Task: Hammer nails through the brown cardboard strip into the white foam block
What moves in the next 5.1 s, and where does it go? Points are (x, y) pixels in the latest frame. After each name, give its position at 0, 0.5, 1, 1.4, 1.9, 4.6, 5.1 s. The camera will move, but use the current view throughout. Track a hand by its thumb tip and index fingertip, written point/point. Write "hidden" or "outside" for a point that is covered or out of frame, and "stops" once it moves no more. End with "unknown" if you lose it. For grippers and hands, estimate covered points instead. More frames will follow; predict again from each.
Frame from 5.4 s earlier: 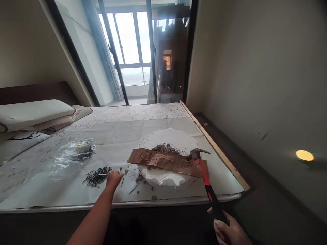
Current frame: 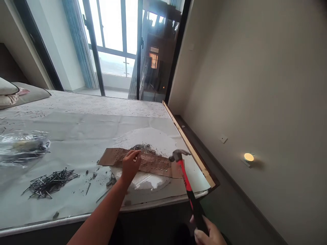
red and black claw hammer: hidden (191, 194) (197, 194) (201, 188) (205, 187) hidden hidden
thin metal nail: hidden hidden hidden (107, 166) (166, 163) (169, 168) hidden
left hand: (139, 155)/(142, 153) (85, 184)/(87, 184) unknown

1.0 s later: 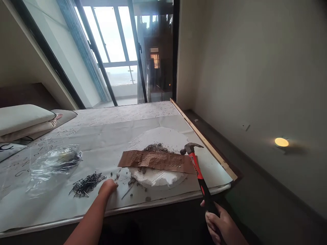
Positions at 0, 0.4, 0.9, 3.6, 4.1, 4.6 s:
red and black claw hammer: (202, 184) (207, 178) (211, 176) hidden hidden (216, 173)
thin metal nail: hidden (125, 165) (177, 157) (181, 162) hidden hidden
right hand: (205, 210)/(203, 207) (206, 208)/(202, 199) (209, 209)/(205, 203) unknown

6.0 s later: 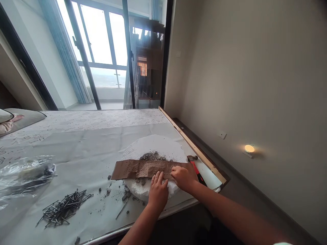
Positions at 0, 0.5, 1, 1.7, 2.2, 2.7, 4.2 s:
left hand: (165, 186)/(168, 182) (165, 187)/(167, 177) (165, 188)/(167, 178) (167, 189)/(168, 178) (168, 191)/(169, 182) stops
right hand: (174, 176)/(174, 179) (167, 177)/(167, 178) stops

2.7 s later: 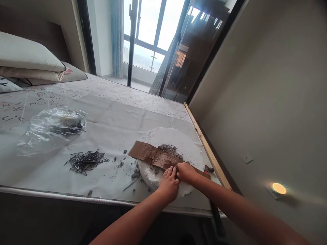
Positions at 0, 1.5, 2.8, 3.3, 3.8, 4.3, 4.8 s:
left hand: (178, 187)/(179, 178) (179, 188)/(180, 179) (185, 168)/(182, 172) (181, 171)/(181, 162) (180, 176)/(180, 167) stops

